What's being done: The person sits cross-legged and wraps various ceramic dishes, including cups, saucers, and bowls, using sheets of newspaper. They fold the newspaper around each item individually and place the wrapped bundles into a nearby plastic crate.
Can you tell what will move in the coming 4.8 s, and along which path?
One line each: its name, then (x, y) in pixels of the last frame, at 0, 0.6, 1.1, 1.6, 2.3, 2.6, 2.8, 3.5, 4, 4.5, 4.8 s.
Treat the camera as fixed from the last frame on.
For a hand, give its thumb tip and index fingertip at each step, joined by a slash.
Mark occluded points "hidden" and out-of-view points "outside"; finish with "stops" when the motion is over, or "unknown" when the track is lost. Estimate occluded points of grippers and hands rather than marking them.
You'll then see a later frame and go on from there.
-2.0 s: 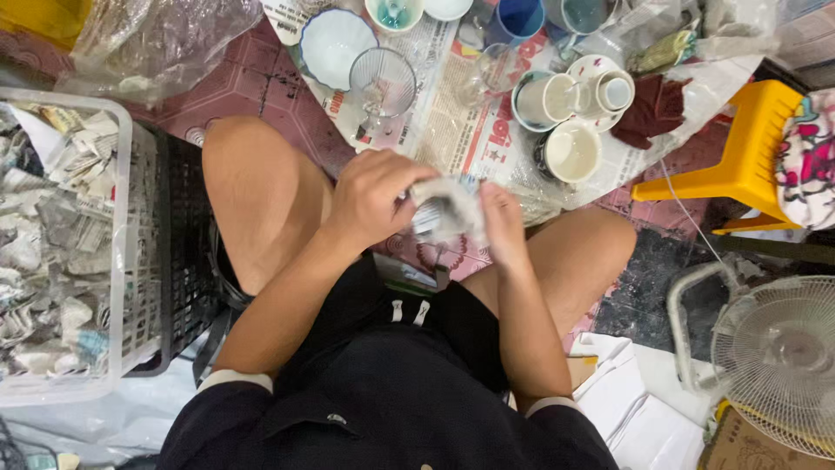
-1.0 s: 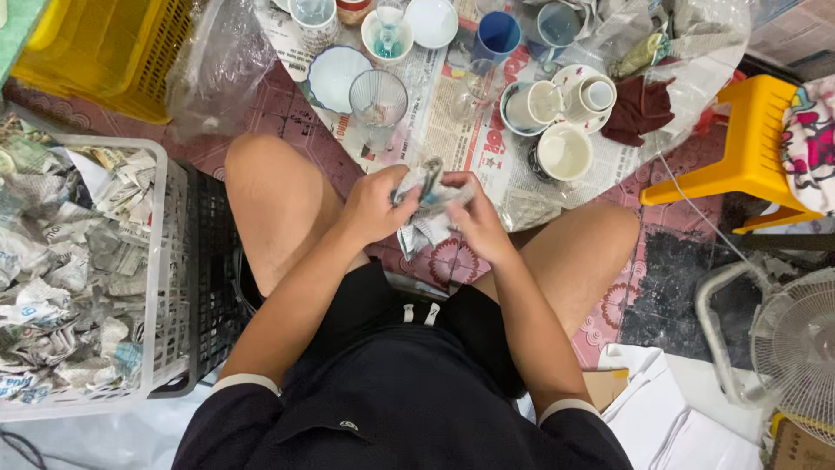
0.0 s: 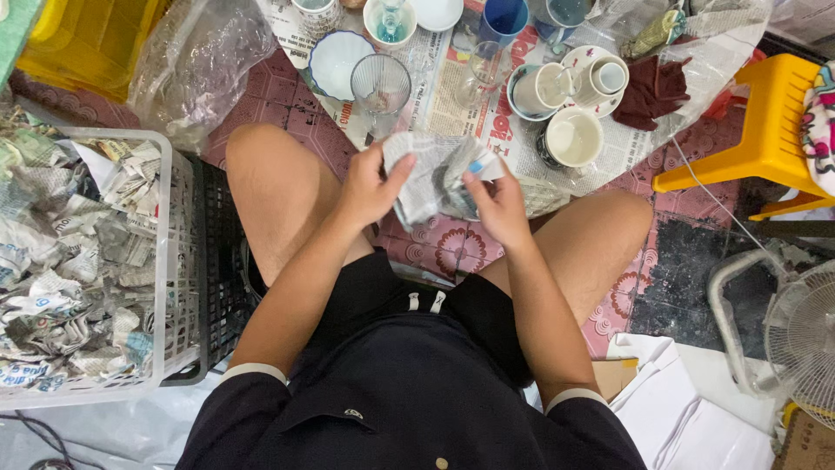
newspaper sheet with blue stripe: (437, 176) (437, 165) (484, 155) (477, 211) (479, 174) (473, 170) (473, 169) (460, 180) (455, 167) (456, 167) (459, 183)
left hand: (413, 159)/(414, 145) (381, 138)/(389, 131) (401, 189)/(406, 189) (423, 258)/(421, 255) (438, 210)/(436, 168) (468, 254)/(473, 187) (438, 219)/(463, 186) (448, 221)/(456, 183) (450, 201)/(456, 187) (448, 205)/(468, 167) (447, 198)/(467, 171)
right hand: (466, 177)/(467, 163) (510, 157)/(507, 158) (562, 168)/(562, 155) (537, 193)/(536, 194) (539, 179)/(542, 167) (531, 185)/(530, 181) (530, 188)/(532, 183) (505, 203)/(506, 197) (476, 189)/(475, 164) (475, 174)/(483, 144) (456, 92)/(448, 71)

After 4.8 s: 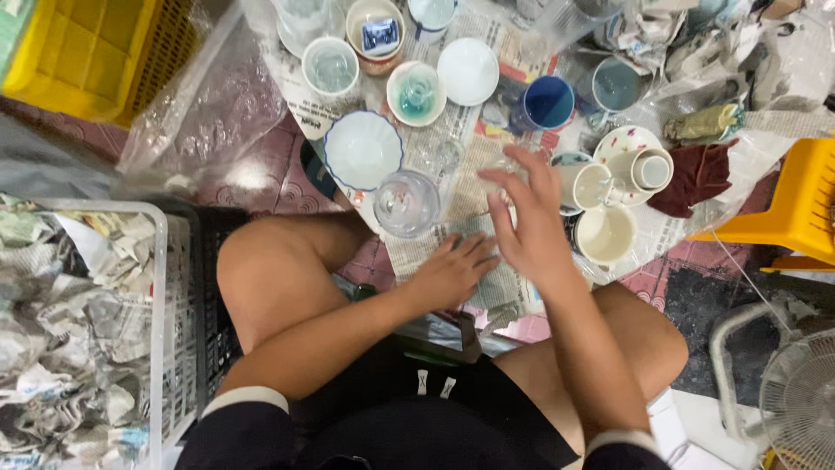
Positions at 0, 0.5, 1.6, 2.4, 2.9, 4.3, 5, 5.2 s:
newspaper sheet with blue stripe: (485, 268) (490, 269) (479, 267) (457, 257) (471, 260) (497, 249) (476, 265) (482, 260)
small white saucer: (467, 72) (457, 71) (499, 260) (487, 248) (485, 254) hidden hidden hidden
left hand: (472, 283)/(495, 256) (467, 286)/(491, 257) (457, 277)/(480, 263) (408, 265)/(383, 268) (431, 259)/(423, 258) (481, 275)/(487, 261) (465, 259)/(449, 235) (465, 260)/(461, 241)
right hand: (496, 203)/(488, 180) (467, 133)/(469, 120) (512, 275)/(514, 259) (501, 275)/(494, 271) (490, 287)/(480, 279) (505, 288)/(534, 265) (449, 322)/(452, 287) (470, 304)/(465, 277)

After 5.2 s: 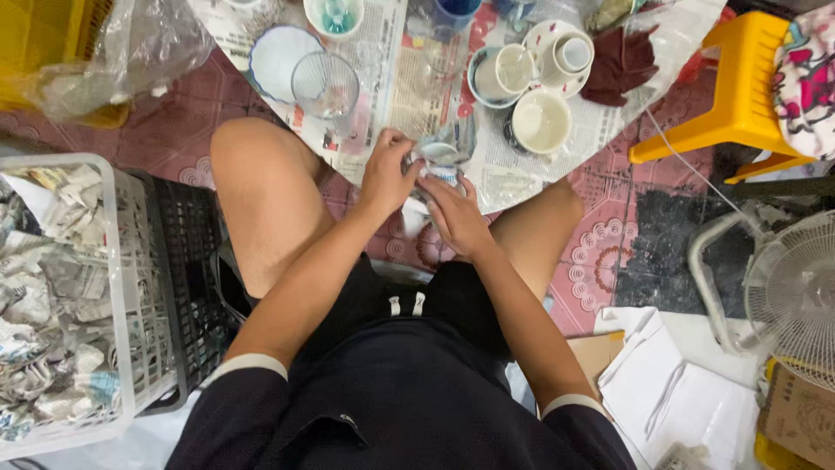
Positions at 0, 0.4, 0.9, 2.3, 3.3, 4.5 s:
newspaper sheet with blue stripe: (437, 163) (444, 177) (442, 183) (462, 201) (471, 210) outside
left hand: (420, 164)/(415, 146) (422, 163)/(421, 141) (432, 174)/(430, 164) (439, 205)/(442, 194) (436, 231)/(483, 201) (509, 60)/outside
right hand: (430, 208)/(423, 183) (477, 164)/(482, 149) (469, 179)/(463, 153) (499, 180)/(491, 187) (473, 205)/(466, 187) outside

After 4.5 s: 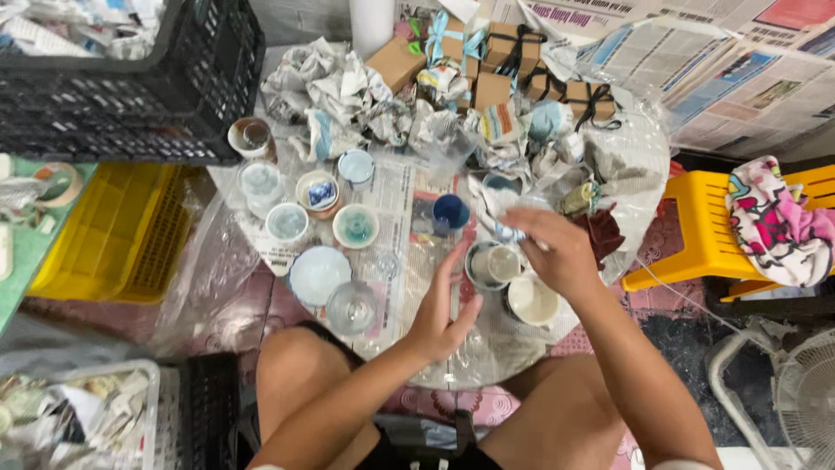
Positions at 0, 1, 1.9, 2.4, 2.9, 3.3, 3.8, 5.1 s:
newspaper sheet with blue stripe: (502, 209) (429, 83) (412, 187) hidden hidden hidden hidden hidden
black-and-white newspaper sheet: hidden hidden hidden hidden outside outside outside (450, 407)
left hand: (475, 303)/(457, 249) (482, 306)/(466, 243) (412, 332)/(391, 310) outside outside outside outside (435, 444)/(420, 406)
right hand: (521, 239)/(506, 218) (451, 99)/(438, 86) (433, 426)/(400, 340) outside outside outside outside (493, 391)/(470, 372)

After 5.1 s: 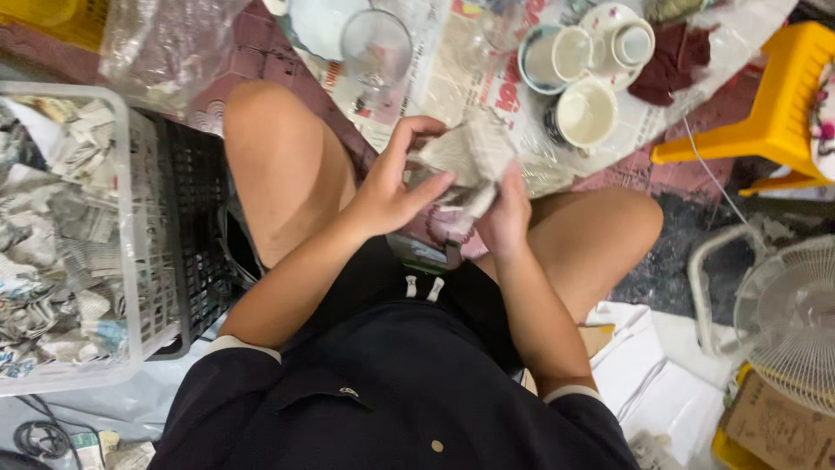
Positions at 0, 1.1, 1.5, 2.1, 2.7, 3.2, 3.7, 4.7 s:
black-and-white newspaper sheet: (463, 163) (447, 133) (433, 134) (463, 152) (459, 154) (425, 180) (432, 171) (468, 176)
left hand: (443, 180)/(437, 138) (444, 172)/(440, 118) (436, 156)/(435, 129) (432, 182)/(414, 129) (415, 156)/(415, 142) (420, 156)/(429, 147) (434, 180)/(449, 156) (419, 163)/(420, 140)
right hand: (510, 168)/(491, 146) (437, 167)/(462, 120) (477, 144)/(466, 132) (519, 144)/(501, 131) (507, 166)/(516, 133) (435, 235)/(452, 173) (414, 237)/(445, 159) (546, 161)/(531, 159)

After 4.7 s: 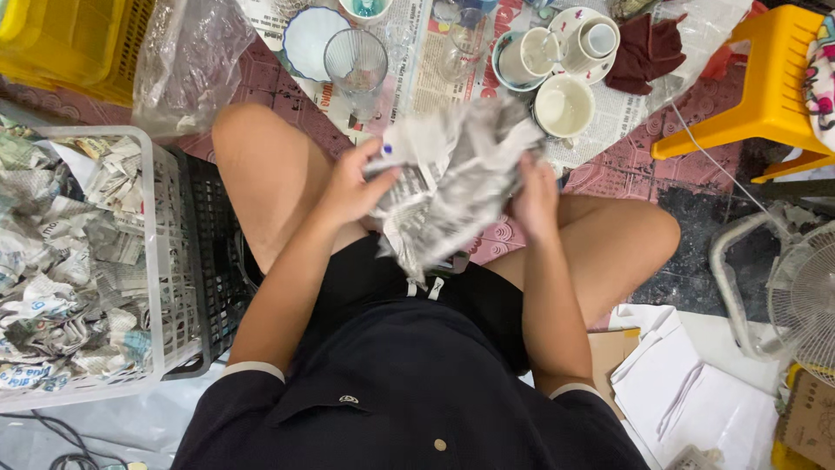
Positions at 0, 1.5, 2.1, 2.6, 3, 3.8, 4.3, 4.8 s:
black-and-white newspaper sheet: (450, 180) (458, 198) (466, 195) (443, 176) (415, 191) (420, 183) (425, 182) (436, 184)
cream two-handled cup with dark blue pattern: (562, 107) (562, 107) (558, 124) (557, 158) (502, 175) (495, 150) (473, 162) (501, 157)
left hand: (400, 172)/(399, 151) (482, 233)/(491, 181) (482, 234)/(495, 185) (485, 220)/(485, 181) (497, 231)/(491, 182) (499, 207)/(504, 177) (474, 239)/(482, 214) (445, 151)/(432, 117)
right hand: (527, 158)/(513, 158) (570, 151)/(583, 146) (590, 151)/(572, 150) (573, 182)/(565, 177) (519, 194)/(506, 183) (511, 167)/(500, 167) (498, 159)/(494, 153) (525, 159)/(519, 154)

